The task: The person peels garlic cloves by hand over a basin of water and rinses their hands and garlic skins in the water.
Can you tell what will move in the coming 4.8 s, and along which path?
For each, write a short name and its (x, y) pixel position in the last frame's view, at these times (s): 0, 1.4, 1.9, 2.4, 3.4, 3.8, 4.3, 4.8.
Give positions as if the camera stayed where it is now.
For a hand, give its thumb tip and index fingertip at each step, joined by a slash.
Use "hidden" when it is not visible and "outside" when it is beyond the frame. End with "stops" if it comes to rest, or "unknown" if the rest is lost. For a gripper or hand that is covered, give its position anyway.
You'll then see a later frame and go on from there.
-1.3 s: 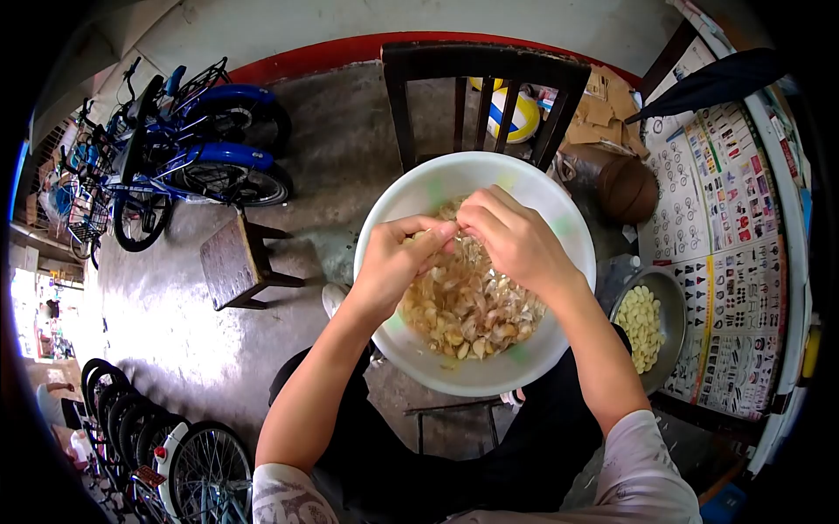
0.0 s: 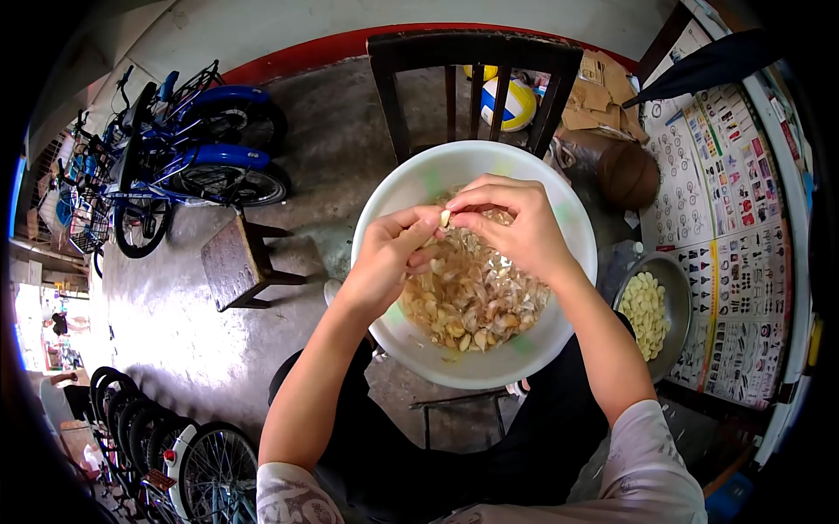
small garlic clove: (446, 217) (443, 225) (429, 212) (440, 223) (437, 216) (436, 217) hidden hidden
handful of peeled garlic cloves: hidden (403, 241) (388, 233) (397, 242) (395, 240) (390, 242) (386, 233) (382, 225)
left hand: (431, 215)/(449, 223) (441, 235)/(443, 232) (418, 215)/(428, 215) (434, 228)/(440, 226) (428, 222)/(432, 210) (423, 225)/(428, 216) (408, 218)/(407, 210) (410, 214)/(411, 205)
right hand: (460, 219)/(451, 206) (456, 222)/(457, 219) (454, 225)/(444, 208) (453, 228)/(450, 223) (450, 218)/(447, 209) (446, 218)/(441, 212) (449, 260)/(447, 256) (440, 210)/(429, 213)

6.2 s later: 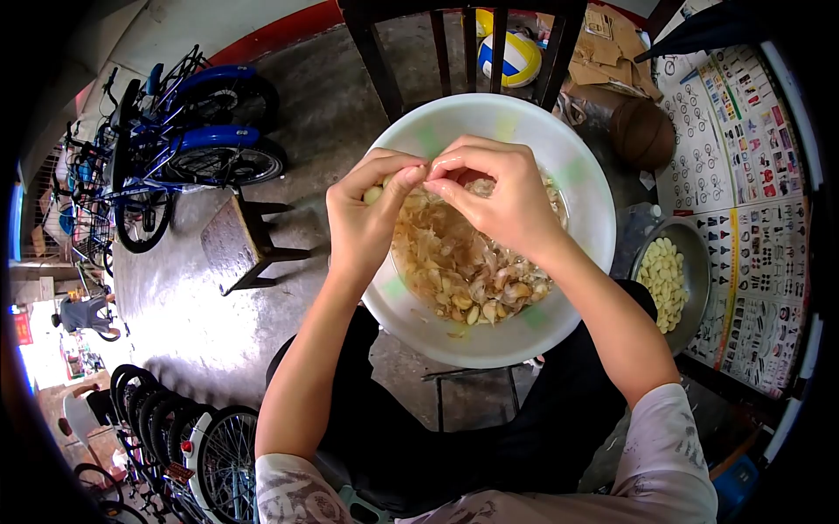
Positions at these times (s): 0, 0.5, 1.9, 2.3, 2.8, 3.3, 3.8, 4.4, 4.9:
handful of peeled garlic cloves: (374, 194) (378, 193) (378, 196) (382, 201) (375, 195) (378, 200) (379, 200) (382, 201) (385, 208)
left hand: (418, 170)/(422, 167) (426, 176)/(426, 164) (416, 173)/(422, 157) (418, 172)/(421, 161) (419, 173)/(418, 167) (423, 179)/(419, 172) (424, 182)/(419, 177) (418, 182)/(419, 166) (420, 187)/(421, 162)
right hand: (435, 183)/(438, 177) (439, 175)/(434, 170) (449, 162)/(443, 153) (448, 162)/(442, 155) (443, 169)/(441, 165) (437, 175)/(441, 163) (437, 175)/(442, 169) (436, 182)/(441, 173) (435, 180)/(441, 177)

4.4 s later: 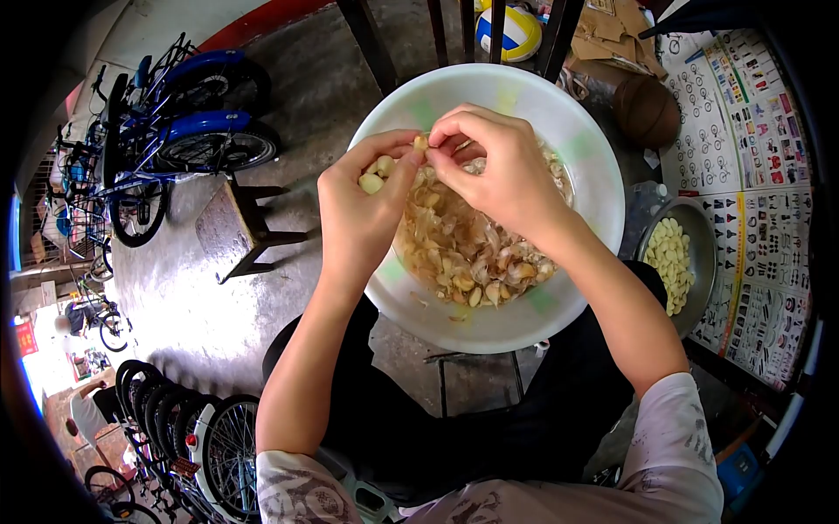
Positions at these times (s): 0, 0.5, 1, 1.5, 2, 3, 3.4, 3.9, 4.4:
yellowish garlic clove: (421, 141) (420, 147) (422, 153) (426, 161) (420, 161) (413, 147) stops
handful of peeled garlic cloves: (374, 178) (378, 185) (379, 185) (380, 187) (370, 181) (348, 176) stops
left hand: (413, 155)/(413, 139) (415, 162)/(416, 135) (418, 166)/(416, 144) (419, 176)/(417, 158) (408, 163)/(407, 152) (399, 147)/(403, 148) (399, 151)/(401, 151) (403, 152)/(403, 151) (401, 154)/(408, 161)
right hand: (433, 156)/(437, 145) (432, 153)/(437, 150) (432, 167)/(444, 156) (446, 157)/(456, 145) (432, 163)/(429, 148) (436, 156)/(424, 151) (424, 160)/(426, 150) (430, 149)/(431, 147) (439, 145)/(436, 139)

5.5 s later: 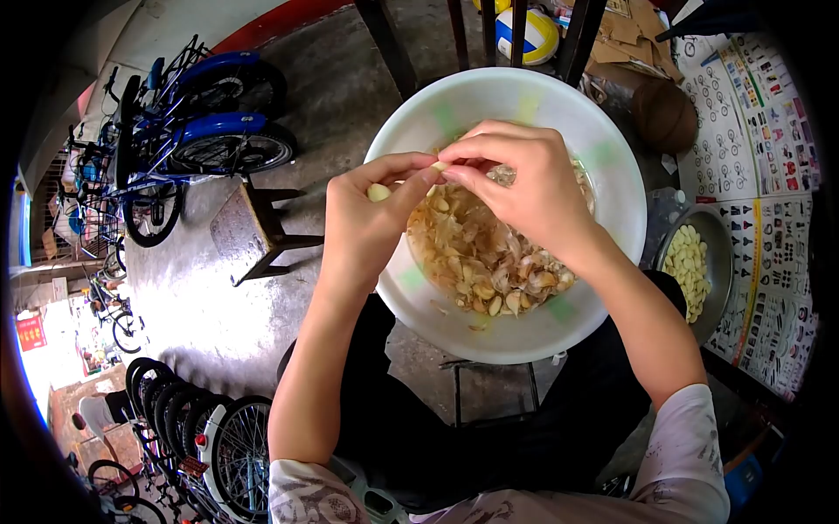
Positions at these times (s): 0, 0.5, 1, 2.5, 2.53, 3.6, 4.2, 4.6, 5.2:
handful of peeled garlic cloves: (379, 191) (385, 199) (396, 198) (307, 201) (307, 201) (311, 202) (316, 202) (311, 204) (317, 206)
left hand: (436, 174)/(432, 164) (432, 173)/(435, 161) (443, 174)/(438, 161) (283, 152)/(288, 168) (284, 152)/(290, 167) (285, 149)/(289, 165) (296, 144)/(299, 159) stops
right hand: (454, 168)/(447, 157) (459, 161)/(448, 152) (461, 163)/(454, 154) (506, 164)/(496, 162) (497, 170)/(486, 168) (487, 154)/(493, 147) (494, 181)/(500, 178) (506, 167)/(498, 166) (454, 207)/(458, 204)

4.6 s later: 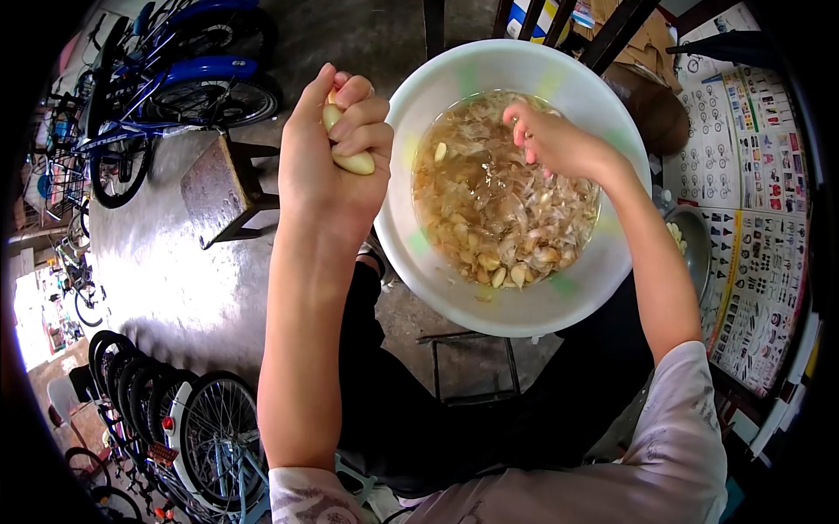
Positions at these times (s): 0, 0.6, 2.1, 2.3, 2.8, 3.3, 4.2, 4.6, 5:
handful of peeled garlic cloves: (343, 139) (352, 142) (378, 146) (370, 146) (473, 138) (557, 139) hidden hidden hidden
pale peeled garlic clove: (440, 152) (440, 152) (445, 150) (468, 144) hidden hidden hidden hidden hidden
left hand: (331, 71)/(337, 83) (337, 68)/(341, 83) (357, 66)/(377, 81) (343, 69)/(368, 84) (510, 101)/(506, 121) (556, 131)/(570, 110) (463, 239)/(464, 233) (461, 208)/(471, 195) (459, 204)/(466, 184)
right hand: (528, 139)/(518, 137) (467, 172)/(472, 170) (440, 148)/(450, 151) (455, 135)/(461, 155) (482, 135)/(452, 145) (560, 98)/(530, 95) (692, 224)/(689, 234) (657, 265)/(660, 274) (662, 276)/(667, 270)

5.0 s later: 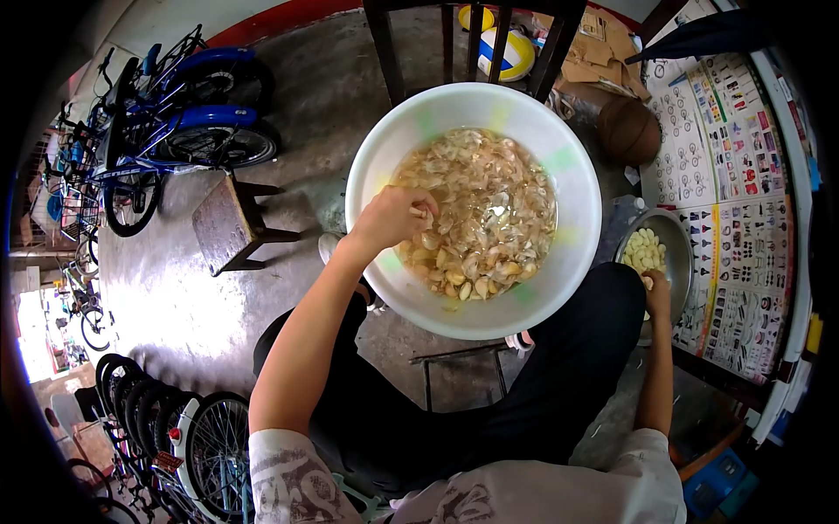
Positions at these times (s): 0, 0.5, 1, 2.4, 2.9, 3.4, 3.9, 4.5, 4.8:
large garlic clove with papery skin: (422, 214) (437, 189) (439, 188) (437, 177) (442, 179) (416, 173) (440, 177) (446, 178) (429, 168)
left hand: (423, 229)/(429, 212) (446, 200)/(448, 188) (451, 200)/(449, 188) (442, 184)/(444, 177) (442, 189)/(443, 171) (419, 173)/(424, 169) (442, 189)/(437, 181) (451, 187)/(444, 178) (425, 169)/(421, 152)
right hand: (640, 281)/(645, 274) (495, 212)/(488, 196) (462, 189)/(454, 181) (457, 192)/(457, 179) (460, 195)/(468, 187) (461, 179)/(447, 168) (459, 180)/(458, 168) (460, 184)/(465, 178) (454, 195)/(455, 187)

